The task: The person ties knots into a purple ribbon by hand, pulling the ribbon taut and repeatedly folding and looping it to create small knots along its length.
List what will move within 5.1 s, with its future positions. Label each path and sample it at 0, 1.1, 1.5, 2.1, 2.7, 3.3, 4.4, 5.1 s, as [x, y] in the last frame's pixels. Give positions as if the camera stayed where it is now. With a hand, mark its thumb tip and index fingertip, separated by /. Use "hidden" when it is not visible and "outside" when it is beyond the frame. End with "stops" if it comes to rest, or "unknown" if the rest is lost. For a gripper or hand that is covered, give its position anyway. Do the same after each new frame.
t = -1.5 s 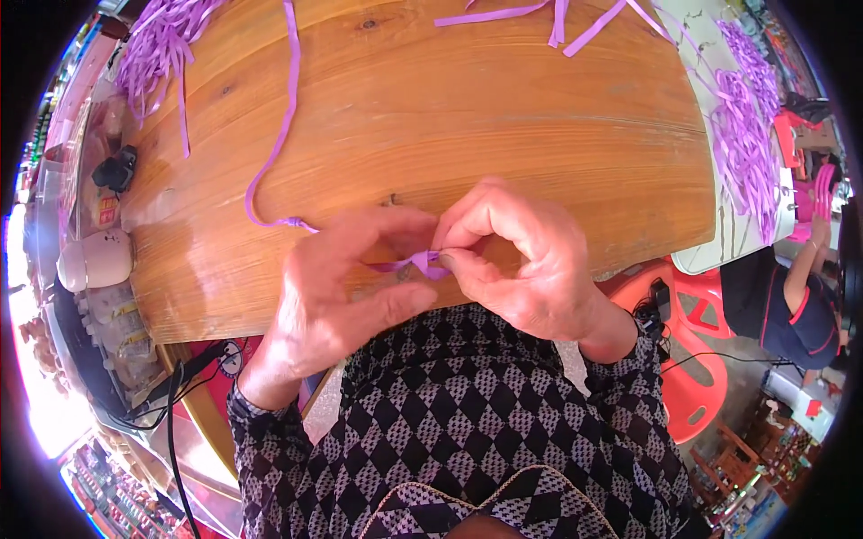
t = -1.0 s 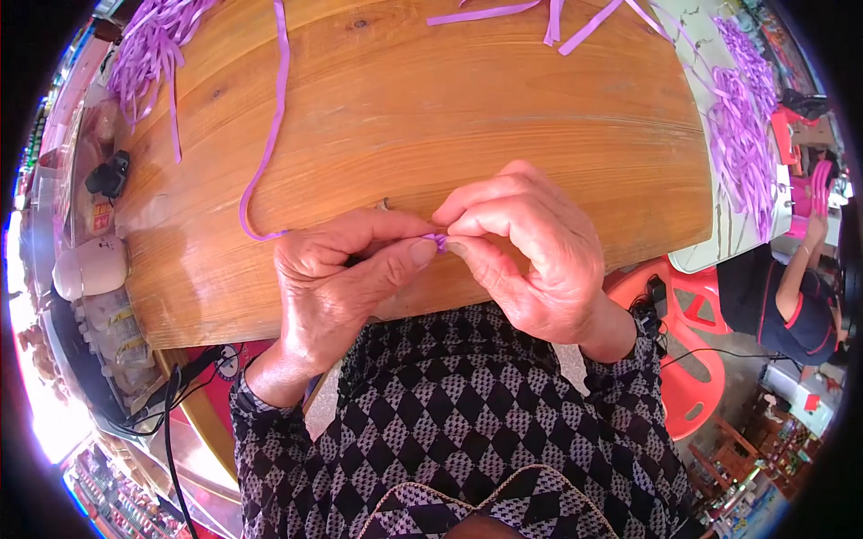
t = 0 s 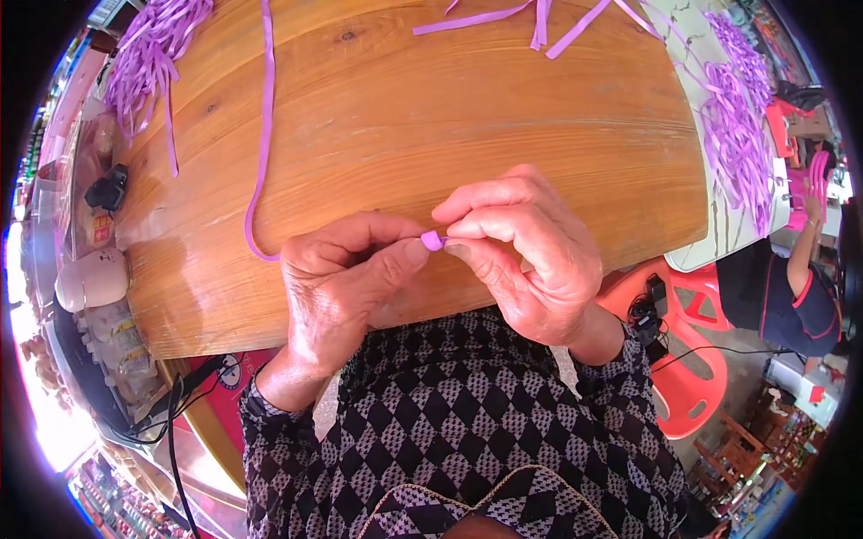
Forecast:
purple ribbon with clasp beads: [249, 229] [262, 223] [257, 232] [256, 232] [251, 243] [370, 259] [314, 246] [430, 175]
left hand: [418, 244]/[421, 235] [421, 262]/[416, 266] [441, 267]/[430, 257] [436, 253]/[434, 260] [437, 279]/[437, 278] [387, 288]/[383, 264] [390, 296]/[396, 283] [233, 218]/[232, 223]
right hand: [454, 239]/[462, 225] [450, 270]/[464, 256] [452, 267]/[460, 252] [450, 280]/[442, 240] [452, 284]/[464, 274] [581, 229]/[588, 235] [412, 291]/[393, 264] [709, 179]/[709, 173]

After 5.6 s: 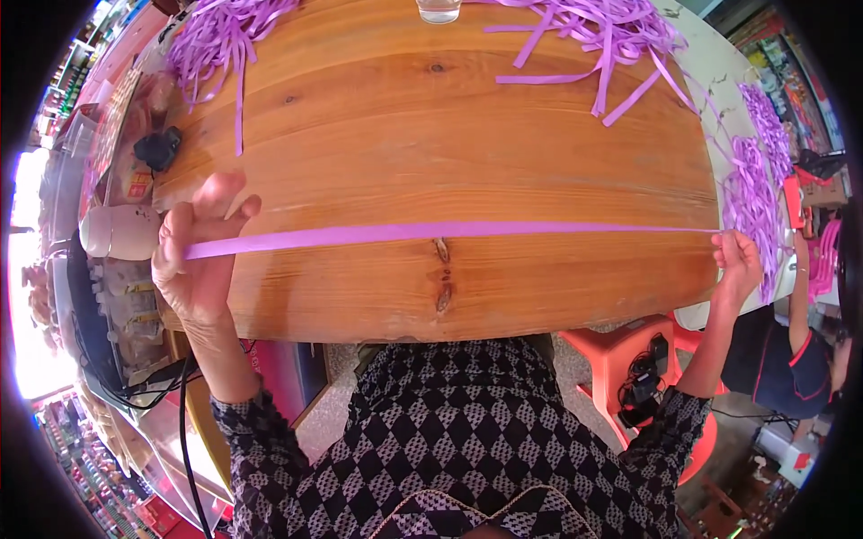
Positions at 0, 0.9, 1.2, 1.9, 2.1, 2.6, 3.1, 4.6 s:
purple ribbon with clasp beads: [452, 229] [544, 205] [538, 201] [517, 242] [514, 239] [486, 234] [497, 230] [508, 234]
left hand: [170, 230]/[184, 253] [174, 202]/[178, 193] [171, 203]/[169, 212] [278, 210]/[292, 213] [434, 242]/[448, 242] [486, 276]/[484, 265] [487, 272]/[476, 261] [467, 299]/[465, 276]
right hand: [729, 231]/[728, 228] [735, 226]/[726, 216] [736, 223]/[730, 218] [655, 214]/[646, 208] [563, 274]/[546, 248] [496, 294]/[502, 248] [484, 302]/[478, 287] [497, 300]/[502, 281]

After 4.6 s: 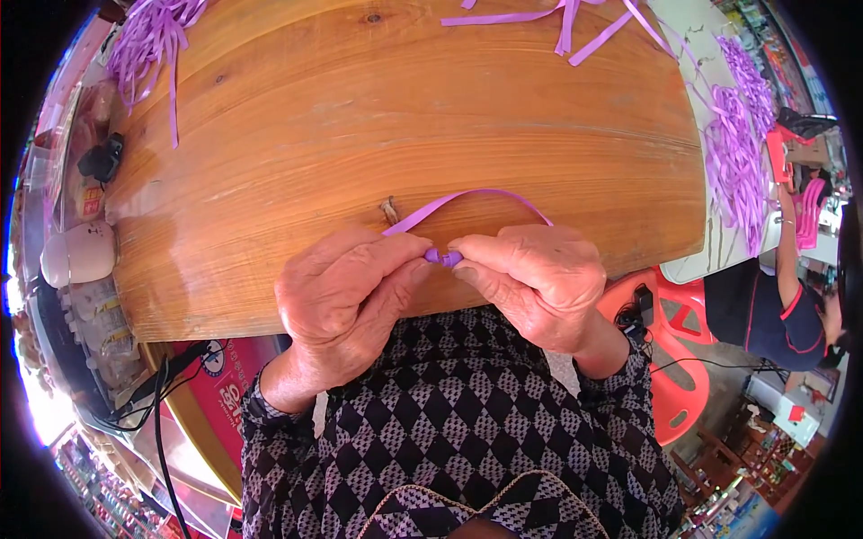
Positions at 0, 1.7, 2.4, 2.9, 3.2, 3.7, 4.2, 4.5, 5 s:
purple ribbon with clasp beads: [465, 191] [467, 192] [470, 190] [480, 183] [603, 150] hidden hidden hidden hidden
purple ribbon with clasp beads: hidden hidden hidden hidden hidden [633, 7] [538, 34] [519, 77] [456, 99]
left hand: [424, 271]/[418, 245] [442, 277]/[424, 260] [439, 270]/[433, 257] [445, 267]/[445, 211] [390, 254]/[333, 152] [417, 234]/[398, 183] [436, 265]/[411, 196] [515, 298]/[487, 170] [391, 242]/[389, 233]
right hand: [460, 269]/[463, 246] [453, 271]/[463, 257] [448, 279]/[467, 274] [488, 247]/[486, 236] [760, 103]/[755, 96] [668, 52]/[655, 37] [518, 148]/[514, 147] [440, 292]/[433, 256] [530, 194]/[525, 178]

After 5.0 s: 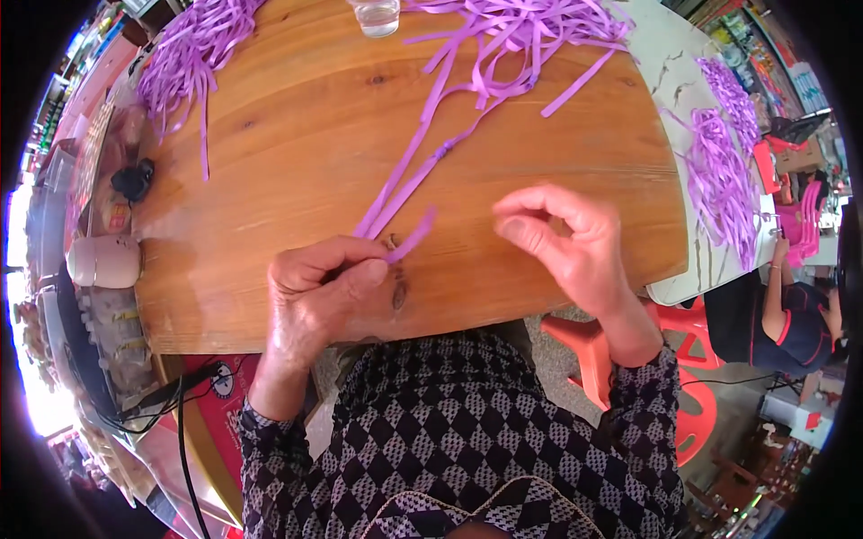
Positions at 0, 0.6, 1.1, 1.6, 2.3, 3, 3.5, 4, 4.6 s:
purple ribbon with clasp beads: [442, 152] [416, 195] [408, 198] [406, 190] [403, 197] [430, 241] [431, 227] [446, 237] [438, 230]
left hand: [392, 267]/[390, 261] [345, 255]/[364, 251] [443, 314]/[440, 283] [424, 298]/[419, 280] [409, 299]/[410, 282] [394, 264]/[406, 266] [428, 323]/[443, 261] [393, 305]/[394, 271] [447, 314]/[446, 273]
right hand: [505, 228]/[502, 215] [482, 254]/[486, 248] [446, 289]/[446, 269] [433, 272]/[435, 259] [424, 293]/[416, 261] [442, 295]/[446, 269] [445, 307]/[450, 296] [483, 287]/[489, 282] [459, 309]/[466, 299]

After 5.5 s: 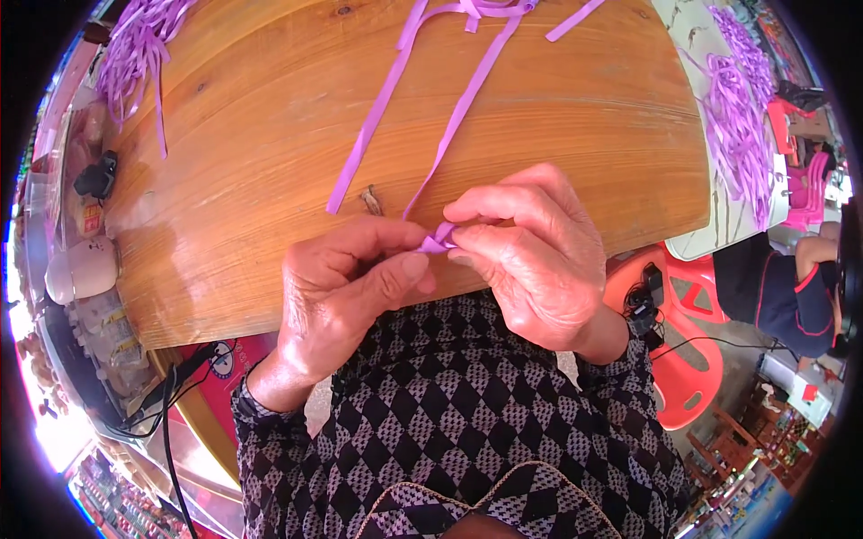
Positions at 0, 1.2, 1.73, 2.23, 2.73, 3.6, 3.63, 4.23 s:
purple ribbon with clasp beads: [431, 172] [435, 169] [435, 154] [429, 169] [452, 169] [451, 172] stops
left hand: [424, 252]/[430, 244] [446, 258]/[446, 242] [450, 257]/[449, 256] [434, 262]/[434, 259] [447, 252]/[441, 248] [441, 246]/[440, 246] [442, 243]/[440, 245] [441, 249]/[440, 254]
right hand: [464, 255]/[472, 232] [472, 252]/[488, 235] [463, 275]/[461, 213] [464, 267]/[473, 250] [460, 264]/[462, 234] [460, 247]/[474, 235] [462, 247]/[476, 235] [455, 266]/[464, 229]

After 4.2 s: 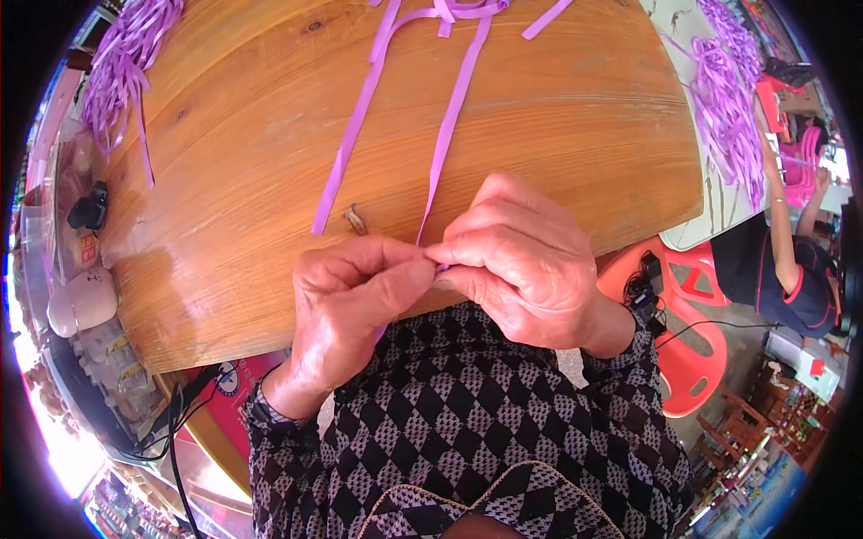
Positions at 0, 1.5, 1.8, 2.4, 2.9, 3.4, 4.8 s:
purple ribbon with clasp beads: [431, 191] [375, 305] [365, 231] [339, 215] [380, 294] [389, 269] [405, 260]
left hand: [426, 264]/[426, 268] [162, 247]/[184, 246] [79, 259]/[84, 242] [301, 236]/[231, 156] [317, 222]/[342, 209] [420, 282]/[414, 252] [399, 262]/[409, 263]
right hand: [442, 280]/[446, 245] [456, 226]/[443, 215] [453, 232]/[433, 219] [452, 251]/[454, 238] [483, 212]/[486, 198] [418, 244]/[422, 221] [433, 260]/[437, 243]

